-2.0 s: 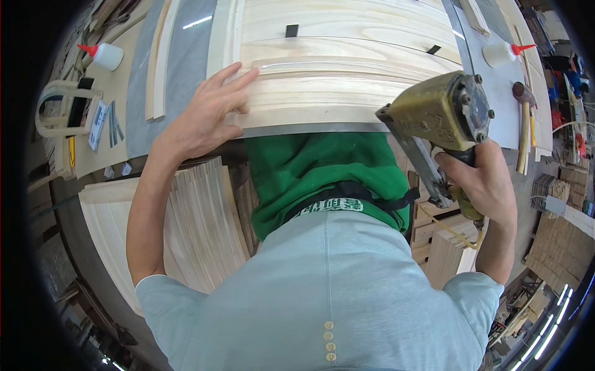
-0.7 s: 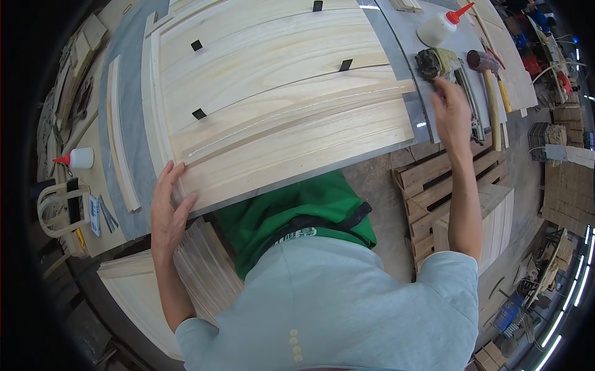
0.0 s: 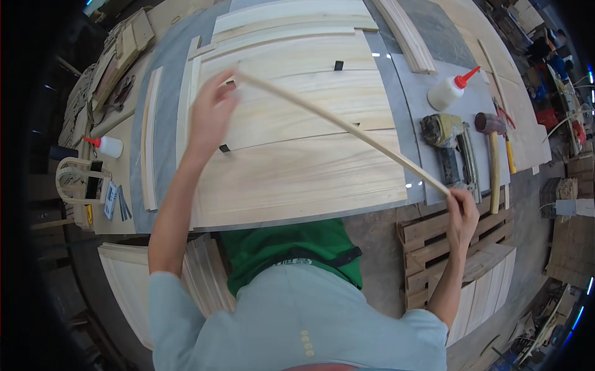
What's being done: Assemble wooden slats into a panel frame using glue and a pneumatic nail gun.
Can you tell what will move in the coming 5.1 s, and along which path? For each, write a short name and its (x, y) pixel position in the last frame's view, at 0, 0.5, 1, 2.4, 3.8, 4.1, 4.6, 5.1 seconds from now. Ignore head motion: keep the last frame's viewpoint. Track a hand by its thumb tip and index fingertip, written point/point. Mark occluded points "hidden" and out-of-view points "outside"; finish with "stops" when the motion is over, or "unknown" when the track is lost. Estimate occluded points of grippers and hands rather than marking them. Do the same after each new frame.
yellow-green pneumatic nail gun: (448, 147) (448, 147) (448, 147) (447, 147) (426, 52) (477, 156) (461, 231) (452, 222)
long wooden frame strip: (349, 127) (405, 108) (389, 113) (384, 117) (387, 114) (388, 114) (383, 118) (384, 120)
left hand: (233, 98)/(231, 73) (383, 79)/(403, 69) (366, 80)/(380, 73) (375, 96)/(378, 92) (378, 105)/(382, 92) (390, 167)/(411, 148) (385, 198)/(407, 180) (385, 196)/(406, 180)
right hand: (451, 196)/(452, 191) (433, 206)/(429, 204) (420, 197)/(415, 197) (439, 165)/(456, 148) (423, 53)/(430, 57) (476, 166)/(479, 168) (452, 242)/(458, 241) (447, 240)/(451, 238)

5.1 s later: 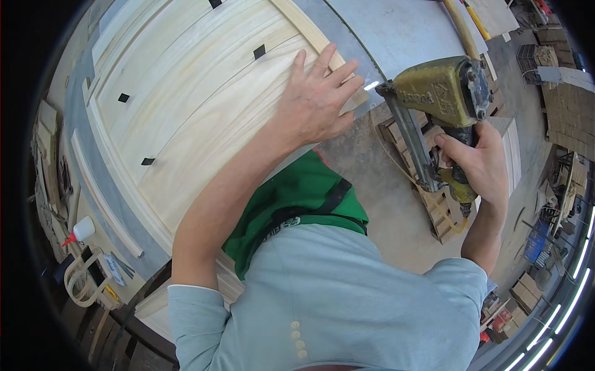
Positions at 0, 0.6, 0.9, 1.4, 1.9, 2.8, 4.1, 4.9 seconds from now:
yellow-green pneumatic nail gun: (441, 116) (426, 116) (434, 110) outside outside outside (407, 62) (404, 21)
long wooden frame strip: (305, 26) (303, 26) (299, 19) (287, 6) (284, 6) (289, 8) (299, 16) (289, 8)
left hand: (344, 108)/(359, 79) (346, 109)/(359, 81) (346, 105)/(359, 76) (358, 116)/(365, 86) (357, 114)/(364, 86) (355, 112)/(365, 82) (347, 109)/(343, 87) (173, 181)/(161, 170)
right hand: (441, 139)/(446, 134) (423, 140)/(432, 135) (434, 133)/(440, 135) outside outside outside (408, 84)/(419, 76) (406, 44)/(413, 18)

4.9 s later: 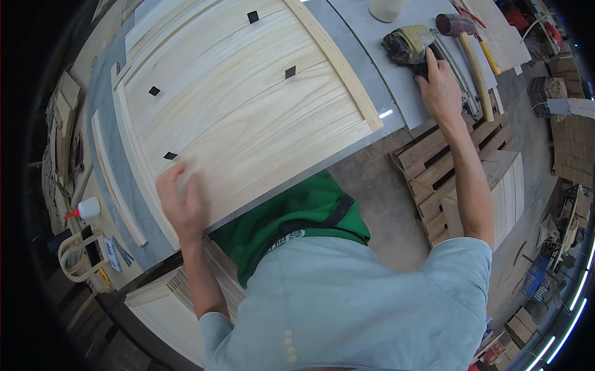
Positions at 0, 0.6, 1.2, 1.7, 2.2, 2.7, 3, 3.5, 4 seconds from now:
yellow-green pneumatic nail gun: (420, 56) (421, 61) (398, 72) (187, 123) (186, 110) (203, 97) (199, 102) (193, 113) (194, 115)
left hand: (192, 179)/(183, 167) (183, 168)/(166, 148) (318, 169)/(303, 127) (195, 213)/(181, 196) (224, 256)/(206, 231) (131, 248)/(128, 248) (131, 246)/(130, 246) (129, 247)/(131, 250) (132, 247)/(133, 250)
right hand: (421, 77)/(429, 53) (425, 85)/(434, 65) (406, 91)/(390, 75) (186, 154)/(185, 137) (213, 99)/(201, 95) (212, 104)/(201, 97) (208, 113)/(199, 104) (199, 127)/(195, 114) (197, 131)/(194, 118)

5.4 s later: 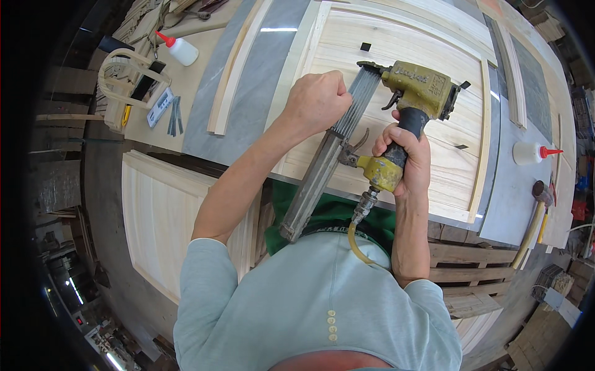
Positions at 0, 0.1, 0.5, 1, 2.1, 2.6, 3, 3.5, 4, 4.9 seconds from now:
yellow-green pneumatic nail gun: (404, 113) (404, 113) (408, 116) (438, 122) (459, 134) (432, 138) (447, 137) (544, 194) (536, 175) (518, 82)
silver strip of nails: (356, 89) (357, 89) (363, 86) hidden (417, 98) hidden hidden hidden hidden hidden
left hand: (343, 94)/(334, 97) (345, 94)/(335, 95) (357, 96)/(340, 100) (323, 201)/(313, 199) (315, 197)/(300, 210) (346, 147)/(337, 163) (370, 141)/(362, 154) (426, 153)/(436, 143) (472, 164)/(483, 147) (470, 158)/(478, 144)

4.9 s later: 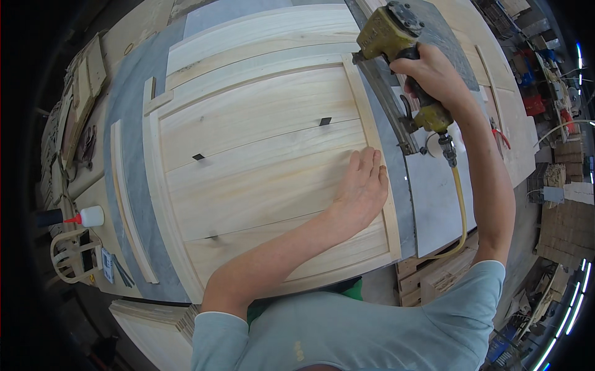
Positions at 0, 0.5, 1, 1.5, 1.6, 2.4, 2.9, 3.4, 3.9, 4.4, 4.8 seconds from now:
yellow-green pneumatic nail gun: (400, 63) (383, 53) (423, 96) (400, 84) (399, 82) (421, 143) (428, 171) (426, 206) (437, 237) (442, 257) (434, 263)
left hand: (372, 189)/(376, 166) (373, 187)/(379, 166) (380, 213)/(385, 189) (379, 233)/(389, 209) (380, 233)/(389, 208) (376, 230)/(387, 205) (377, 240)/(386, 222) (374, 236)/(387, 220) (367, 236)/(385, 221) (361, 232)/(384, 221) (361, 230)/(384, 220)
right hand: (395, 65)/(401, 70) (378, 54)/(389, 60) (417, 97)/(422, 102) (394, 84)/(401, 88) (390, 81)/(399, 85) (415, 147)/(422, 143) (420, 174)/(429, 170) (423, 211)/(433, 201) (431, 243)/(440, 234) (435, 262)/(444, 256) (428, 274)/(436, 268)

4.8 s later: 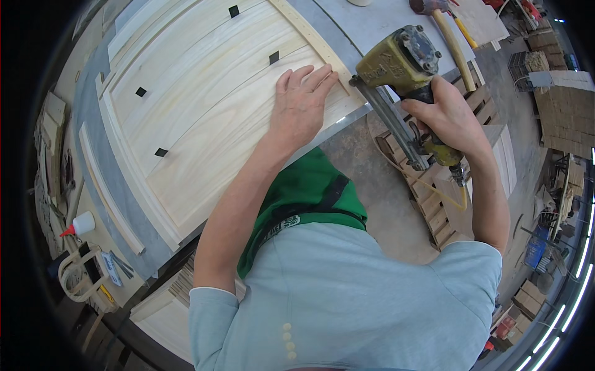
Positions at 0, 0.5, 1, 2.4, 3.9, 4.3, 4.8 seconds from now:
yellow-green pneumatic nail gun: (406, 85) (442, 46) (445, 51) (422, 11) (401, 32) stops
small black spacer: (161, 152) (161, 152) (161, 152) (161, 152) (156, 169) stops
left hand: (315, 97)/(334, 77) (314, 113)/(320, 90) (345, 127)/(345, 84) (352, 122)/(343, 65) (164, 164)/(161, 162) stops
right hand: (409, 106)/(418, 102) (437, 53)/(442, 46) (440, 49)/(440, 44) (425, 30)/(431, 14) (269, 76)/(264, 66) (271, 77)/(271, 71) (274, 69)/(276, 63)

